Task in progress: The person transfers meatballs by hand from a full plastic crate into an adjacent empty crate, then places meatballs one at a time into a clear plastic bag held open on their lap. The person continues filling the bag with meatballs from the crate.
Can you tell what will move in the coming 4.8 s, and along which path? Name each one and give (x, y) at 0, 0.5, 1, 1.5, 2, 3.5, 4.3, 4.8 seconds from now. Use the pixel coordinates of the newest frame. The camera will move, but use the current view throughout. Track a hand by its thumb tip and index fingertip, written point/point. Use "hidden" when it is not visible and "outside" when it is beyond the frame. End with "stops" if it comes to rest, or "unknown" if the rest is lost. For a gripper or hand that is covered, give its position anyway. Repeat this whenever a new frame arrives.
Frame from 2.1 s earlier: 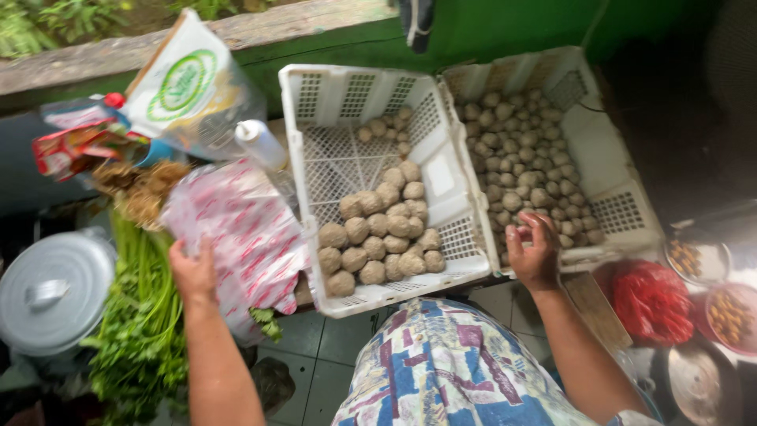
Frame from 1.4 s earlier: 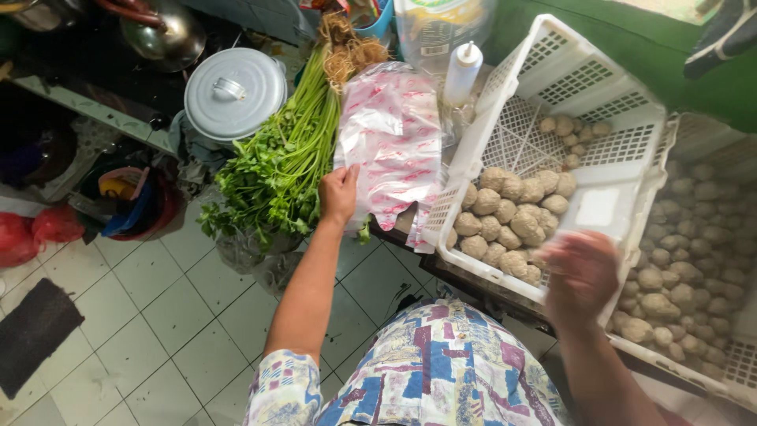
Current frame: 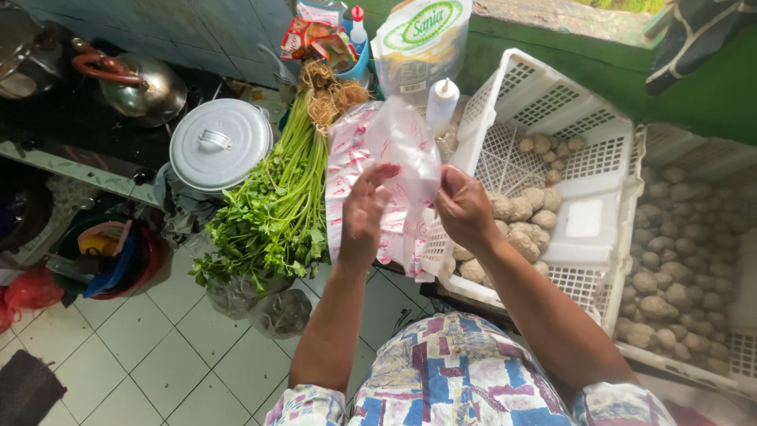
clear plastic bag with red print: (405, 148) (400, 271) (478, 340) (480, 342) (459, 354) (377, 369) (373, 351) (376, 370)
left hand: (391, 191)/(395, 168) (477, 315)/(472, 300) (544, 368)/(539, 345) (488, 367)/(486, 370) (479, 395)/(462, 351) (363, 357)/(364, 354) (358, 333)/(363, 332) (343, 379)/(351, 367)
right hand: (427, 185)/(420, 186) (494, 264)/(480, 250) (523, 333)/(519, 325) (541, 320)/(537, 303) (497, 382)/(513, 372) (654, 242)/(651, 243) (672, 230)/(697, 216) (522, 157)/(516, 146)

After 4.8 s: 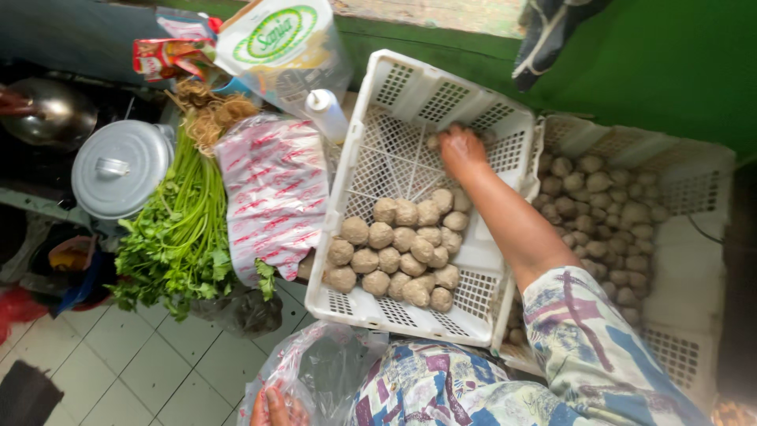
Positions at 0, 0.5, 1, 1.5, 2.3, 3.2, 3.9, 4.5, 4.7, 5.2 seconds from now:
clear plastic bag with red print: (317, 373) (316, 370) (270, 383) (329, 377) (340, 389) (365, 368) (396, 395) (422, 371) (425, 370) (432, 374)
small grey meatball: (453, 145) (451, 148) hidden hidden (357, 366) hidden hidden hidden hidden hidden
small grey meatball: hidden hidden hidden hidden hidden hidden hidden hidden (551, 251) (553, 216)
left hand: (269, 390)/(282, 375) (282, 383)/(295, 371) (305, 394)/(306, 370) (290, 408)/(297, 389) (292, 423)/(302, 400) (339, 375)/(355, 361) (346, 394)/(369, 378) (387, 373)/(401, 350) (390, 376)/(405, 354) (392, 386)/(403, 360)
right hand: (445, 148)/(439, 137) (449, 146)/(439, 138) (306, 389)/(286, 368) (459, 179)/(448, 172) (467, 158)/(462, 147) (443, 327)/(427, 327) (431, 393)/(429, 364) (582, 300)/(584, 293) (546, 252)/(548, 238) (540, 217)/(540, 210)

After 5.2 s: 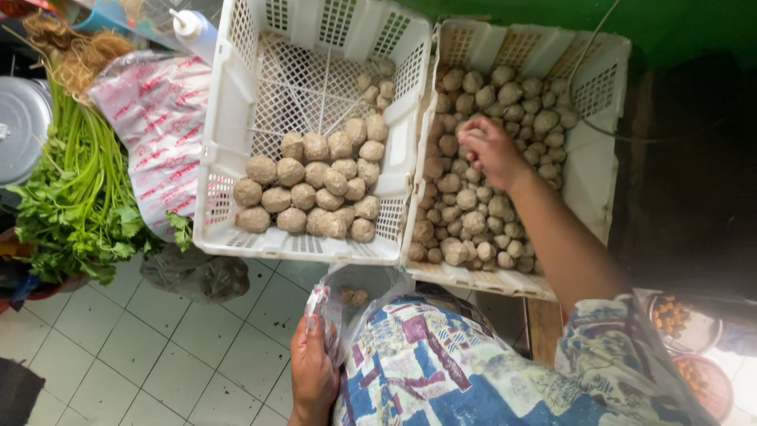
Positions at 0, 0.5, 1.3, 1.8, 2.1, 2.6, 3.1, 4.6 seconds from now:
clear plastic bag with red print: (355, 302) (350, 310) (350, 306) (359, 304) (350, 307) (355, 306) (361, 300) (310, 334)
left hand: (312, 316)/(327, 292) (308, 318)/(328, 291) (304, 324)/(319, 298) (318, 313)/(333, 288) (305, 318)/(321, 293) (311, 325)/(325, 299) (321, 314)/(335, 285) (271, 373)/(291, 326)
right hand: (460, 138)/(461, 132) (349, 325)/(336, 295) (508, 108)/(505, 82) (427, 257)/(411, 240) (386, 263)/(373, 256) (456, 101)/(463, 76) (414, 265)/(398, 250) (355, 307)/(339, 285)

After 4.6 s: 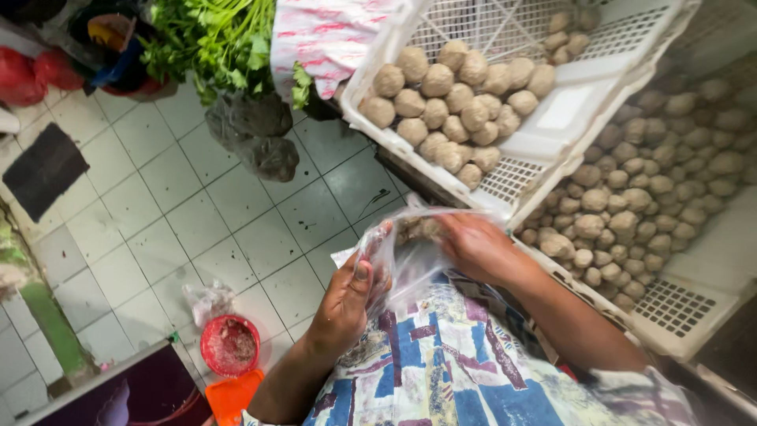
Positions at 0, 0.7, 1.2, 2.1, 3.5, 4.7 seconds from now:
clear plastic bag with red print: (412, 251) (426, 246) (427, 247) (427, 242) (445, 243) (434, 237)
left hand: (366, 266)/(391, 234) (383, 251)/(398, 232) (389, 248)/(401, 227) (398, 234)/(417, 209) (422, 245)/(437, 220) (400, 258)/(414, 231)
right hand: (434, 248)/(427, 220) (676, 139)/(691, 126) (660, 92)/(672, 85) (447, 257)/(438, 227) (616, 177)/(585, 178) (637, 114)/(638, 98)

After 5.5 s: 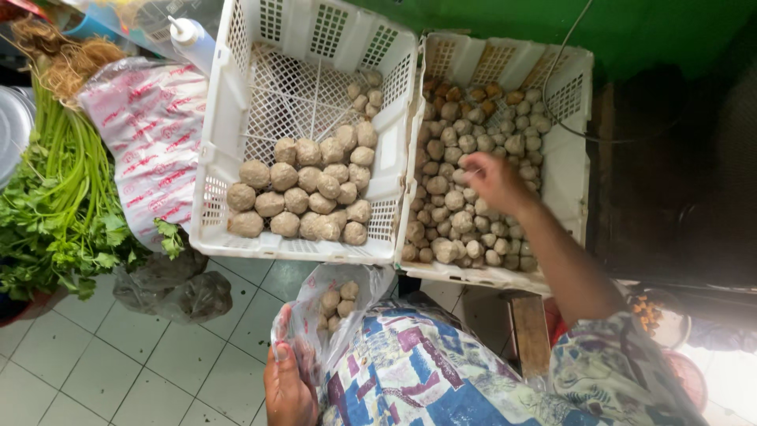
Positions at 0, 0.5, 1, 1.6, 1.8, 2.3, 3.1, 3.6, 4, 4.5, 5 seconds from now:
clear plastic bag with red print: (334, 310) (337, 308) (319, 302) (304, 321) (308, 318) (309, 310) (233, 401) outside outside (162, 356) (270, 255)
left hand: (279, 341)/(289, 310) (288, 338)/(297, 308) (286, 345)/(295, 306) (262, 350)/(271, 320) (262, 349)/(272, 318) (264, 336)/(272, 304) outside outside outside outside/(17, 390) (75, 314)/(95, 237)
right hand: (464, 181)/(462, 167) (465, 154)/(469, 136) (319, 329)/(304, 314) (478, 213)/(480, 200) (477, 232)/(479, 215) (431, 232)/(426, 219) (277, 336)/(273, 320) (160, 404)/(174, 407) outside (147, 328)/(109, 321) (195, 264)/(161, 243)

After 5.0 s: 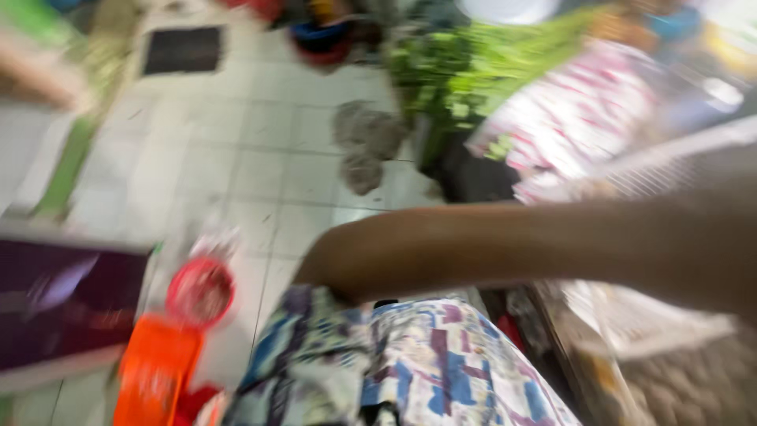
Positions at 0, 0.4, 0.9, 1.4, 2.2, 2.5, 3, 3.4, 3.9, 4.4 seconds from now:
clear plastic bag with red print: (696, 310) outside outside outside outside outside outside outside outside (703, 273)
left hand: outside (453, 269)/(452, 266) (443, 332)/(436, 349) (475, 289)/(479, 298) (685, 425)/outside outside (671, 342)/(679, 342) (619, 207)/(618, 203) outside (660, 238)/(674, 226)
right hand: (619, 237)/(611, 199) (501, 399)/(488, 356) (432, 410)/(428, 371) outside outside outside outside outside outside (751, 350)/outside

